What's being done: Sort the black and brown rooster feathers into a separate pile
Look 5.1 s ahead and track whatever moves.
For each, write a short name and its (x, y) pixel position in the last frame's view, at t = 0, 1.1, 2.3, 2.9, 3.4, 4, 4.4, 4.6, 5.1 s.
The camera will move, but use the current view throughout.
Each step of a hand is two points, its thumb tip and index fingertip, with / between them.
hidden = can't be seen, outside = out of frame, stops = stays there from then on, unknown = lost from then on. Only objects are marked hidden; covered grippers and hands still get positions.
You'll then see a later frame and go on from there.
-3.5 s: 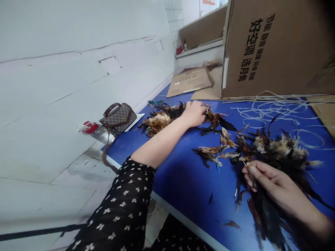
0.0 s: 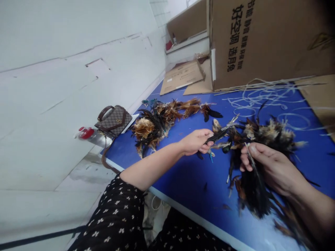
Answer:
bunch of long dark feathers: (258, 183) (270, 182) (254, 184) (264, 178) (263, 175) (258, 177) (255, 176) (252, 176) (249, 179)
small bunch of black feathers: (217, 136) (236, 151) (228, 153) (213, 156) (217, 159) (222, 165) (224, 167) (221, 166) (218, 168)
left hand: (218, 134)/(211, 138) (239, 158)/(239, 148) (230, 152)/(227, 152) (220, 140)/(220, 141) (224, 141)/(229, 144) (238, 157)/(230, 154) (241, 156)/(236, 159) (241, 157)/(238, 152) (238, 152)/(232, 157)
right hand: (248, 148)/(242, 154) (252, 151)/(254, 152) (236, 155)/(237, 148) (248, 145)/(256, 143) (253, 147)/(251, 143) (239, 153)/(242, 147) (243, 155)/(246, 149) (240, 155)/(246, 152) (233, 158)/(239, 156)

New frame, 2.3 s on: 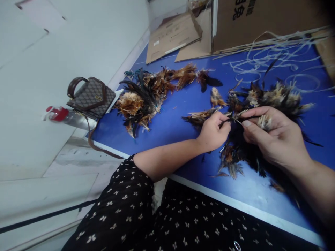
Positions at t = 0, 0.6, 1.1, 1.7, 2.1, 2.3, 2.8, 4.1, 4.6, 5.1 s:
bunch of long dark feathers: (258, 150) (271, 144) (269, 141) (264, 143) (260, 142) (256, 142) (253, 146) (255, 146) outside (303, 119)
small bunch of black feathers: (228, 124) (211, 128) (217, 130) (222, 136) (223, 137) (221, 136) (218, 138) (217, 141) (209, 134) (190, 112)
left hand: (230, 122)/(227, 123) (221, 109)/(221, 110) (228, 108)/(232, 112) (245, 123)/(233, 122) (247, 123)/(239, 128) (249, 123)/(243, 119) (245, 117)/(236, 126) (241, 117)/(240, 122) (219, 102)/(223, 107) (196, 93)/(202, 88)
right hand: (241, 122)/(241, 115) (260, 108)/(265, 106) (264, 110)/(261, 106) (246, 119)/(247, 113) (251, 121)/(252, 114) (247, 121)/(252, 118) (239, 125)/(244, 123) (243, 123)/(245, 124) outside (316, 107)/(315, 108)

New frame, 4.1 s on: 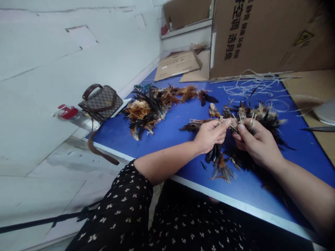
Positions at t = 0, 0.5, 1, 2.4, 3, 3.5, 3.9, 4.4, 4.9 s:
bunch of long dark feathers: (246, 145) outside (283, 133) hidden (263, 130) (262, 143) (239, 156) (256, 142) (261, 134)
small bunch of black feathers: (216, 143) (209, 139) (193, 120) (187, 113) (220, 140) (216, 138) (219, 139) (212, 135) (207, 127)
left hand: (235, 120)/(234, 127) (217, 111)/(220, 116) (201, 103)/(205, 101) (189, 93)/(186, 99) (231, 144)/(240, 134) (232, 119)/(227, 125) (238, 125)/(237, 128) (220, 109)/(221, 121) (215, 125)/(210, 103)
right hand: (236, 125)/(238, 129) outside/(329, 106) (289, 124)/(290, 125) unknown

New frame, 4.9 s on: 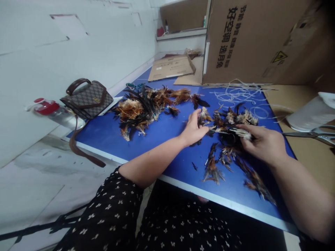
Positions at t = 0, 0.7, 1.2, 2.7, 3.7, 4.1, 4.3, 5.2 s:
bunch of long dark feathers: (245, 137) (231, 156) (236, 154) (252, 138) (243, 144) (246, 145) (250, 141) (250, 142)
small bunch of black feathers: (199, 129) (205, 141) (204, 139) (203, 129) (208, 138) (207, 138) (198, 129) (215, 150)
left hand: (206, 127)/(202, 107) (222, 126)/(222, 131) (224, 129)/(219, 127) (215, 115)/(206, 122) (230, 130)/(216, 131) (227, 127)/(215, 129) (210, 118)/(205, 112) (228, 134)/(229, 140)
right hand: (243, 135)/(239, 124) (231, 144)/(216, 138) (228, 145)/(220, 138) (244, 125)/(241, 120) (229, 136)/(228, 130) (231, 134)/(230, 131) (237, 129)/(238, 125) (233, 129)/(233, 126)

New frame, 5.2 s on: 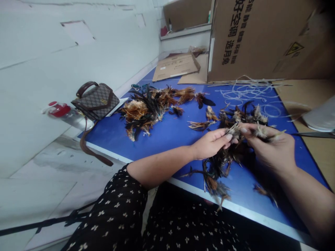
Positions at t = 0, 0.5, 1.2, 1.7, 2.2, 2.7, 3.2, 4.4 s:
bunch of long dark feathers: (260, 143) (258, 145) (255, 147) (269, 143) (219, 167) (284, 114) hidden (241, 138)
small bunch of black feathers: (221, 152) (216, 157) (217, 155) (188, 113) (184, 114) (192, 117) (203, 115) (216, 136)
left hand: (236, 135)/(237, 142) (239, 137)/(238, 142) (241, 140)/(234, 144) (191, 100)/(194, 108) (182, 101)/(186, 105) (188, 102)/(189, 104) (203, 90)/(203, 100) (227, 107)/(226, 115)
right hand: (241, 130)/(240, 126) (238, 133)/(238, 121) (236, 138)/(235, 125) (247, 139)/(243, 134) (223, 161)/(203, 158) (271, 118)/(266, 115) unknown

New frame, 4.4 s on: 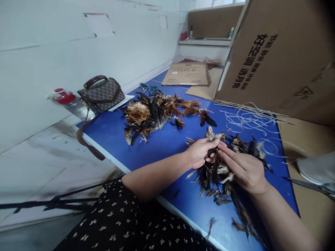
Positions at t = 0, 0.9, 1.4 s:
bunch of long dark feathers: (230, 177) (238, 162) hidden
left hand: (225, 140)/(223, 145) (225, 148)/(222, 158) (217, 139)/(212, 146)
right hand: (230, 161)/(218, 152) (225, 149)/(224, 142) unknown

